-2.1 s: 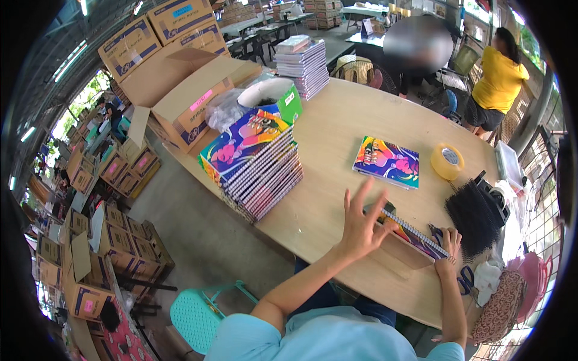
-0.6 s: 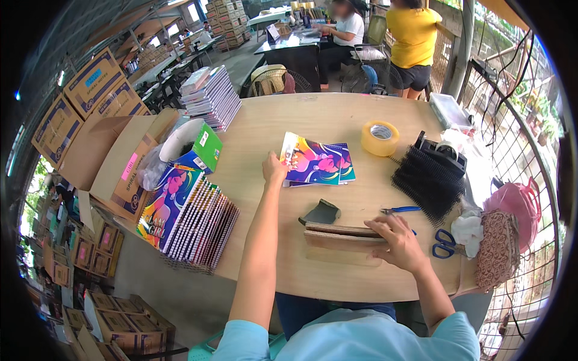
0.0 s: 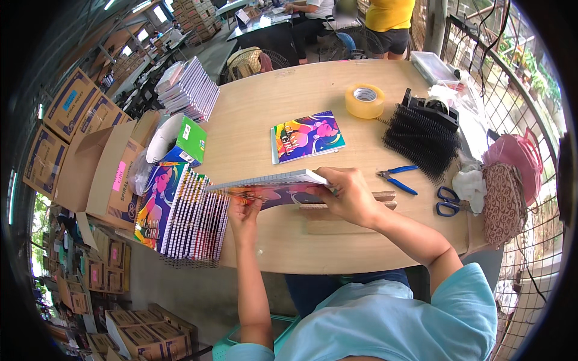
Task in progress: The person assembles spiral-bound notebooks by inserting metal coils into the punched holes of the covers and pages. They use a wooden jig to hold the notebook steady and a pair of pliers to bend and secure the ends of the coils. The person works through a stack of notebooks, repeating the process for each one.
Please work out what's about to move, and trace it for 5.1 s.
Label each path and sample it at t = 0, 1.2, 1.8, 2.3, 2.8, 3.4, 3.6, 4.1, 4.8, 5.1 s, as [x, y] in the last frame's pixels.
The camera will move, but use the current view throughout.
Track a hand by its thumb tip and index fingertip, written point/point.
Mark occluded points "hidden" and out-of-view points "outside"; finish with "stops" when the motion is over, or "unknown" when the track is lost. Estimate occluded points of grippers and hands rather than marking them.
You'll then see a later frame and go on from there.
colorful illustrated notebook: [269, 189] [334, 203] stops
black spiral coil: hidden [415, 148] [426, 161] [411, 196] [413, 196] [415, 196] [413, 200] [404, 207] [410, 205] [403, 202]
dark curved rubber pad: [311, 187] [311, 187] [311, 187] [311, 187] [311, 187] [311, 187] [311, 187] [311, 187] [334, 171] [364, 161]
left hand: [261, 198]/[250, 185] [311, 227]/[268, 197] [369, 202]/[373, 194] [370, 202]/[373, 196] [370, 196]/[373, 190] [374, 198]/[373, 193] [373, 201]/[375, 197] [380, 209]/[380, 197] [387, 206]/[381, 203] [371, 204]/[364, 196]
right hand: [312, 191]/[313, 181] [400, 153]/[397, 145] [409, 160]/[401, 150] [391, 196]/[387, 188] [392, 195]/[387, 189] [392, 199]/[390, 189] [387, 203]/[388, 193] [381, 174]/[380, 167] [339, 185]/[333, 169] [375, 170]/[355, 165]

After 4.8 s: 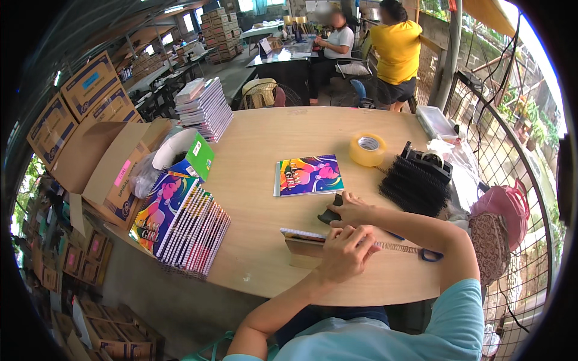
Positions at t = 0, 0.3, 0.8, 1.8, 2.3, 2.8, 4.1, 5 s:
colorful illustrated notebook: [323, 239] [327, 239] [330, 238] [347, 243] [348, 235] [347, 238] [345, 240] [346, 235]
black spiral coil: [398, 247] [392, 243] [392, 244] [383, 242] [367, 236] [357, 235] [353, 236] [355, 230]
blue-handled pliers: [395, 236] [395, 236] [395, 236] [395, 236] [395, 236] [395, 236] [314, 204] [331, 215]
dark curved rubber pad: [332, 210] [361, 204] [373, 227] [367, 221] [340, 219] [325, 214] hidden [310, 222]
left hand: [377, 246]/[372, 243] [363, 243]/[358, 235] [345, 238]/[338, 229] [342, 237]/[327, 227] [311, 229]/[308, 224] [306, 233]/[286, 204] [313, 230]/[299, 205] [313, 227]/[303, 214]
right hand: [334, 224]/[331, 209] [370, 214]/[353, 207] [386, 223]/[367, 223] [371, 221]/[351, 216] [346, 224]/[340, 217] [328, 223]/[327, 216] [326, 213]/[307, 209] [341, 217]/[337, 207]

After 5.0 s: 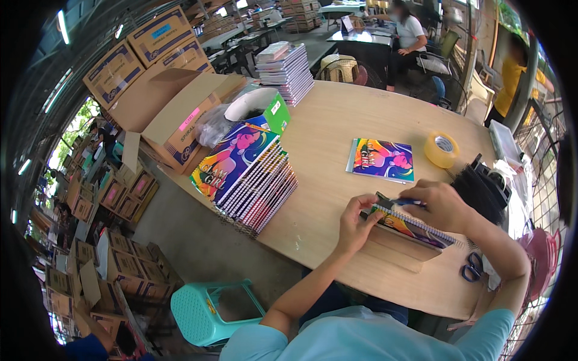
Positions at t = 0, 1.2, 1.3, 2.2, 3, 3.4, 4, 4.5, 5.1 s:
colorful illustrated notebook: [409, 227] [235, 157] stops
colorful illustrated notebook: [382, 160] [383, 160] [381, 160] [355, 198] [406, 229] [397, 229] [396, 230] [396, 229] [390, 226]
black spiral coil: hidden hidden hidden hidden [468, 208] [470, 227] [456, 255] [454, 252] [446, 259]
blue-handled pliers: [405, 202] [441, 216] [443, 216] [447, 227] stops
left hand: [380, 211]/[373, 196] [364, 162]/[349, 149] [363, 162]/[347, 153] [332, 199]/[329, 187] [399, 246]/[389, 210] [428, 244]/[432, 238] [426, 244]/[429, 239] [425, 244]/[429, 239] [437, 256]/[437, 248]
right hand: [412, 207]/[410, 196] [435, 210]/[438, 198] [433, 212]/[436, 199] [389, 209]/[389, 202] [453, 206]/[460, 203] [459, 225]/[457, 213] [440, 250]/[439, 240] [435, 251]/[437, 238] [383, 208]/[388, 188]

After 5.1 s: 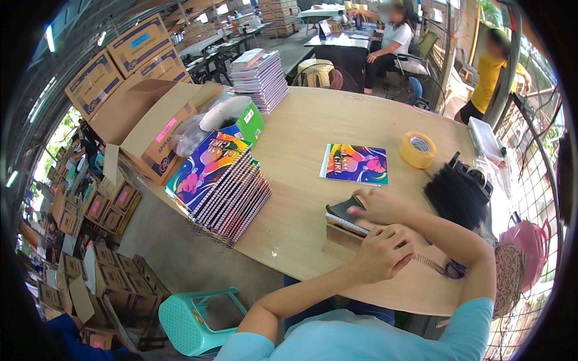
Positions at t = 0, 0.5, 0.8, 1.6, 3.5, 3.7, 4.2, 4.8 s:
colorful illustrated notebook: [363, 230] [367, 232] [370, 229] [379, 235] [376, 237] [375, 236] [374, 237] [380, 241]
black spiral coil: [424, 261] [429, 256] [427, 248] [408, 241] [382, 234] [383, 233] [384, 234] [391, 241]
blue-handled pliers: [425, 228] [425, 228] [425, 228] [425, 228] [414, 218] [418, 219] [351, 199] [387, 182]
dark curved rubber pad: [345, 208] [413, 211] [431, 232] [410, 227] [365, 215] stops
left hand: [414, 258]/[414, 250] [411, 252]/[411, 242] [402, 243]/[403, 235] [369, 226]/[368, 222] [341, 226]/[336, 206] [341, 221]/[341, 215] [342, 220]/[339, 215] [355, 224]/[360, 213]
right hand: [357, 212]/[363, 192] [418, 223]/[412, 209] [451, 228]/[422, 227] [409, 233]/[398, 223] [407, 217]/[414, 198] [417, 225]/[422, 209] [367, 212]/[359, 206] [391, 188]/[391, 176]

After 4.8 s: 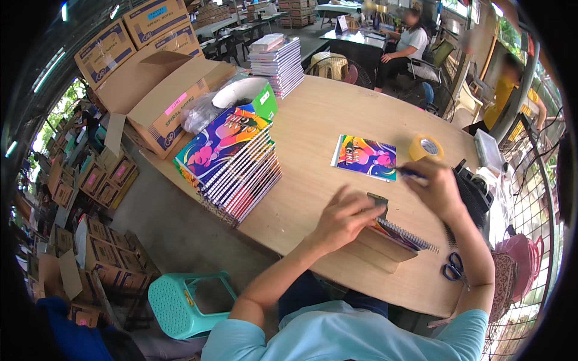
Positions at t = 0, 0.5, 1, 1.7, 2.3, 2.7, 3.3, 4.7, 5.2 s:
colorful illustrated notebook: [391, 232] [218, 146] [222, 143] stops
colorful illustrated notebook: [366, 157] [366, 157] [368, 157] [360, 173] [375, 224] [379, 224] stops
black spiral coil: hidden hidden hidden hidden hidden hidden [454, 208] [438, 248] [444, 253]
blue-handled pliers: [411, 172] [437, 203] [431, 227] stops
left hand: [368, 213]/[375, 202] [183, 128]/[181, 124] [337, 145]/[330, 149] [324, 173]/[316, 152] [339, 225]/[336, 201] [346, 231]/[327, 198] [407, 239]/[419, 224] [413, 237]/[420, 231] [423, 245]/[429, 233]
right hand: [407, 182]/[408, 170] [434, 209]/[435, 201] [397, 173]/[408, 166] [387, 181]/[386, 176] [396, 236]/[401, 225] [437, 218]/[422, 208] [443, 204]/[446, 202] [425, 241]/[428, 235] [440, 217]/[440, 197]

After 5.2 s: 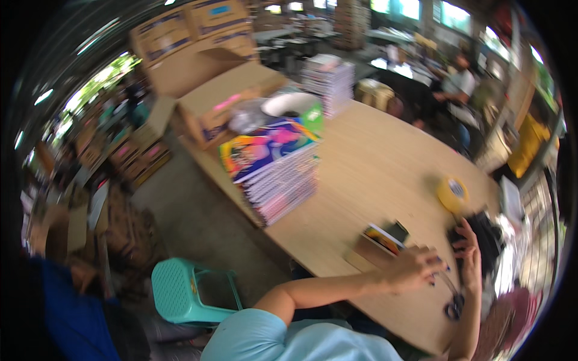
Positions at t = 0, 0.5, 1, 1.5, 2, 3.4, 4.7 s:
black spiral coil: [449, 283] [441, 281] [445, 285] [446, 274] [436, 271] [413, 256] [411, 248]
blue-handled pliers: [442, 257] [442, 257] [442, 257] [442, 257] [442, 257] [442, 257] [453, 238]
dark curved rubber pad: [396, 232] [393, 227] [394, 231] [446, 252] [425, 247] [404, 237] [410, 217]
left hand: [430, 274]/[438, 263] [434, 273]/[435, 263] [429, 275]/[430, 266] [408, 260]/[410, 254] [398, 248]/[386, 233] [379, 228]/[376, 220] [384, 228]/[383, 212]
right hand: [450, 249]/[453, 230] [403, 235]/[396, 222] [397, 248]/[388, 230] [443, 261]/[431, 250] [429, 255]/[424, 255] [411, 241]/[407, 233] [440, 247]/[450, 233]

